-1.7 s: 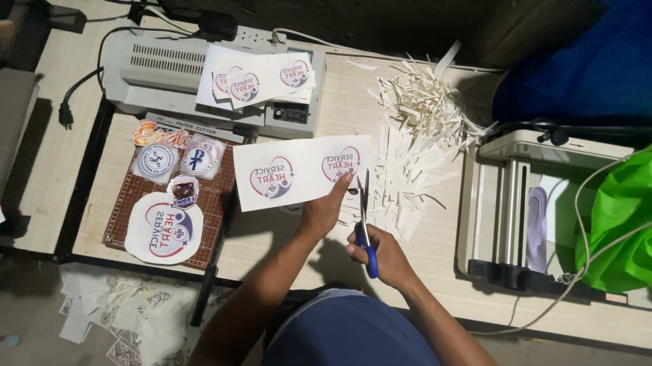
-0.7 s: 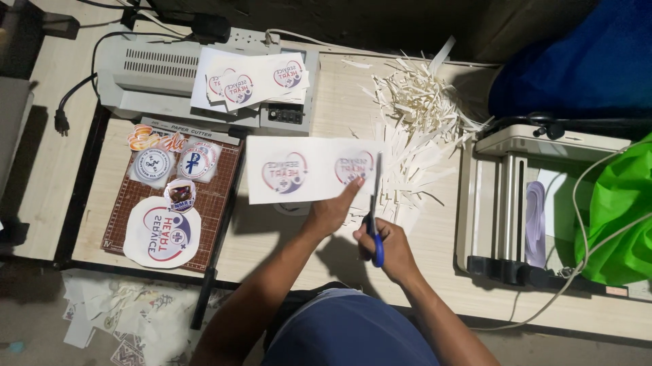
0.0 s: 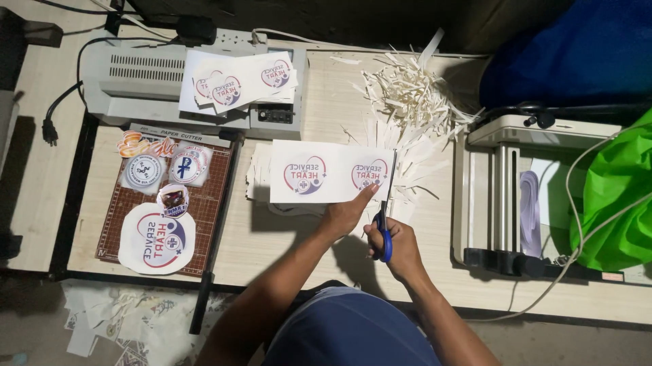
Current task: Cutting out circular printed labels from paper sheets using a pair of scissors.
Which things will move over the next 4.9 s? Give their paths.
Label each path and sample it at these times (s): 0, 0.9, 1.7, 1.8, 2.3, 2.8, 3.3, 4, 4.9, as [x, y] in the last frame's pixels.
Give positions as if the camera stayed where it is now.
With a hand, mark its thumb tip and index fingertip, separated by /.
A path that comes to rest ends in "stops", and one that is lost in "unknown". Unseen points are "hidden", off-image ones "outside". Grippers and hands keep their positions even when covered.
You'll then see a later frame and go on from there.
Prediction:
blue-handled scissors: [385, 208] [406, 186] [360, 218] [360, 218] [361, 215] [365, 209] [367, 207] [376, 195] [384, 186]
paper sheet with two heart logos: [334, 173] [361, 165] [326, 134] [326, 134] [329, 134] [342, 141] [344, 144] [354, 159] [363, 170]
left hand: [374, 188]/[373, 181] [365, 196]/[358, 176] [338, 166]/[329, 145] [338, 165]/[330, 145] [339, 166]/[330, 145] [345, 180]/[336, 153] [348, 182]/[340, 156] [353, 198]/[347, 170] [357, 208]/[355, 184]
right hand: [366, 227]/[370, 234] [378, 204]/[383, 205] [347, 241]/[350, 242] [347, 240]/[350, 243] [345, 238]/[351, 245] [349, 231]/[354, 237] [349, 227]/[356, 237] [355, 216]/[356, 221] [364, 205]/[359, 206]

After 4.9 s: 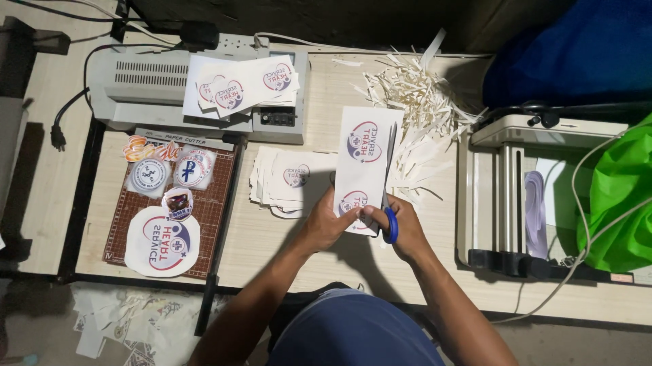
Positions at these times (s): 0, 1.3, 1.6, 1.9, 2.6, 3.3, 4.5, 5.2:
blue-handled scissors: [387, 187] [444, 163] [433, 172] [398, 178] [363, 215] [371, 209] [410, 185] [363, 222]
paper sheet with two heart logos: [366, 171] [363, 202] [351, 176] [326, 179] [307, 168] [318, 168] [353, 166] [330, 130]
left hand: [360, 209]/[358, 185] [337, 214]/[339, 189] [319, 184]/[327, 173] [358, 192]/[352, 183] [344, 172]/[345, 165] [352, 177]/[352, 168] [362, 199]/[365, 189] [337, 170]/[333, 156]
right hand: [367, 207]/[363, 208] [413, 187]/[418, 181] [400, 189]/[399, 186] [373, 199]/[375, 200] [349, 238]/[351, 240] [354, 229]/[358, 234] [382, 207]/[386, 204] [347, 247]/[352, 244]

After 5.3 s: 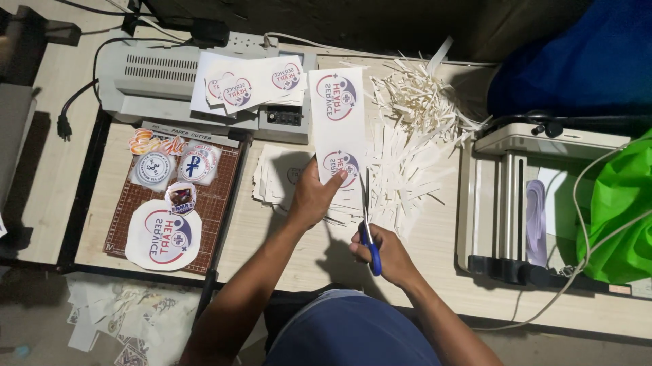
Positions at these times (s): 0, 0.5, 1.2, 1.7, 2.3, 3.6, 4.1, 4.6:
blue-handled scissors: [367, 223] [368, 217] [376, 212] [377, 209] [388, 200] [396, 189] stops
paper sheet with two heart logos: [338, 132] [342, 134] [358, 149] [357, 149] [368, 165] [376, 180] stops
left hand: [345, 173]/[341, 159] [349, 173]/[345, 161] [358, 189]/[355, 168] [359, 190]/[356, 170] [364, 206]/[363, 187] [371, 219]/[372, 199] stops
right hand: [351, 246]/[355, 245] [354, 239]/[358, 246] [358, 232]/[361, 236] [357, 230]/[363, 238] [366, 219]/[367, 224] [374, 205]/[372, 212] stops

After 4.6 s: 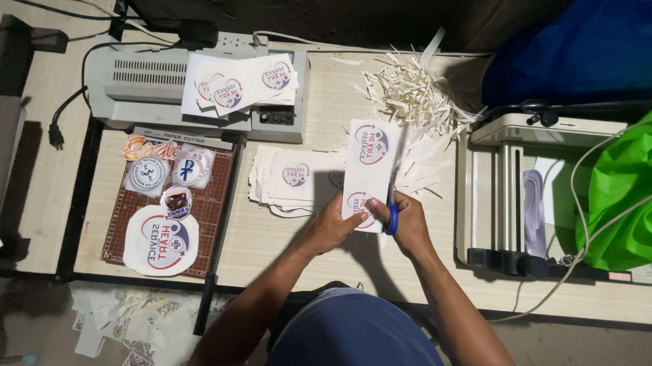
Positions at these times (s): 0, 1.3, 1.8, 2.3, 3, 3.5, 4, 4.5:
blue-handled scissors: [394, 180] [409, 188] [403, 193] [398, 198] [395, 201] [424, 193] [429, 179] [409, 173]
paper sheet with two heart logos: [369, 176] [273, 115] [243, 78] [249, 79] stops
paper sheet with two heart logos: [317, 177] [317, 177] [317, 177] [317, 177] [323, 170] [355, 168] [353, 186] [325, 187]
left hand: [366, 214]/[363, 196] [247, 137]/[248, 129] [214, 95]/[207, 91] [290, 172]/[276, 150] [299, 158]/[295, 157] [335, 150]/[333, 147] [306, 160]/[307, 156] [366, 206]/[366, 195]
right hand: [371, 201]/[371, 204] [389, 207]/[389, 210] [384, 211]/[383, 213] [380, 216]/[379, 218] [378, 218]/[377, 220] [405, 204]/[398, 207] [400, 196]/[406, 197] [380, 193]/[384, 194]

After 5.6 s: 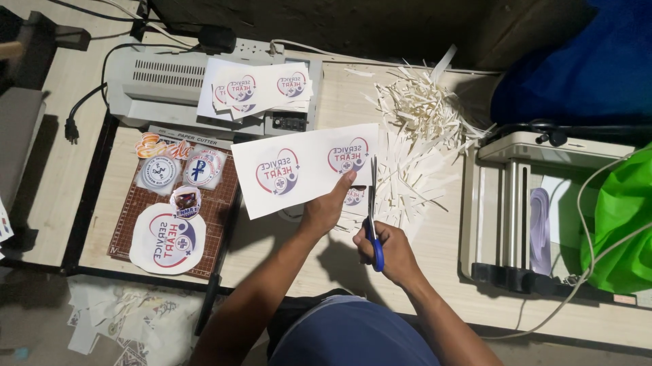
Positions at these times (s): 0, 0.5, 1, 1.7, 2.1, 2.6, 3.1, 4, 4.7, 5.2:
blue-handled scissors: [372, 217] [378, 213] [391, 207] [411, 208] [426, 195] [382, 222] [373, 221] [379, 214] [383, 209] [396, 200]
paper sheet with two heart logos: [310, 168] [319, 170] [333, 183] [341, 172] [376, 166] [347, 134] [352, 132] [360, 141] [364, 147] [374, 165]
left hand: [354, 173]/[351, 161] [360, 179]/[359, 168] [372, 195]/[371, 186] [375, 200]/[372, 189] [372, 204]/[371, 193] [351, 172]/[345, 160] [353, 172]/[346, 157] [358, 183]/[352, 165] [363, 189]/[359, 172] [370, 207]/[366, 189]
right hand: [355, 239]/[358, 243] [358, 234]/[364, 239] [370, 227]/[372, 233] [391, 225]/[387, 224] [395, 213]/[398, 213] [364, 247]/[365, 243] [356, 245]/[358, 244] [360, 236]/[364, 241] [361, 230]/[368, 240] [373, 221]/[372, 224]

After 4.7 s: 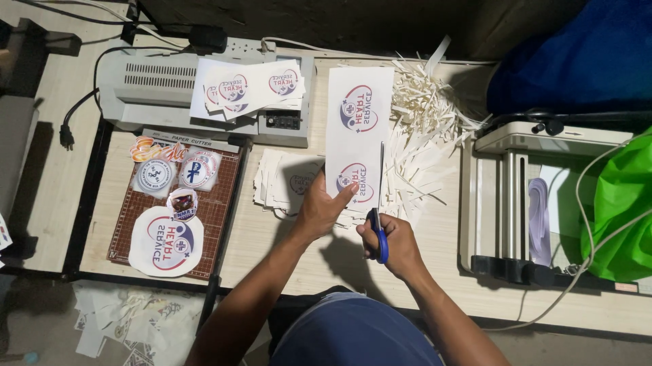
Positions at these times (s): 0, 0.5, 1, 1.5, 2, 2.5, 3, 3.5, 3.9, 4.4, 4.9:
blue-handled scissors: [379, 205] [391, 196] [391, 194] [403, 185] [402, 184] [435, 163] [444, 165] [394, 185] [366, 216] [367, 212] [372, 209]
paper sheet with two heart logos: [358, 143] [368, 162] [369, 163] [377, 178] [378, 180] [382, 193] [364, 170] [321, 176] [309, 167] [312, 167] [319, 169]
left hand: [357, 186]/[353, 169] [365, 204]/[361, 186] [365, 205]/[363, 186] [372, 220]/[371, 200] [373, 220]/[370, 201] [370, 229]/[367, 205] [307, 171]/[312, 151] [358, 185]/[354, 177] [347, 170]/[344, 159] [349, 171]/[346, 160] [357, 175]/[352, 168]
right hand: [357, 227]/[365, 237] [369, 218]/[368, 220] [367, 218]/[369, 224] [381, 205]/[377, 201] [379, 202]/[377, 205] [409, 181]/[412, 185] [409, 183]/[410, 183] [371, 206]/[369, 204] [350, 240]/[353, 237] [352, 235]/[355, 238] [355, 229]/[358, 235]

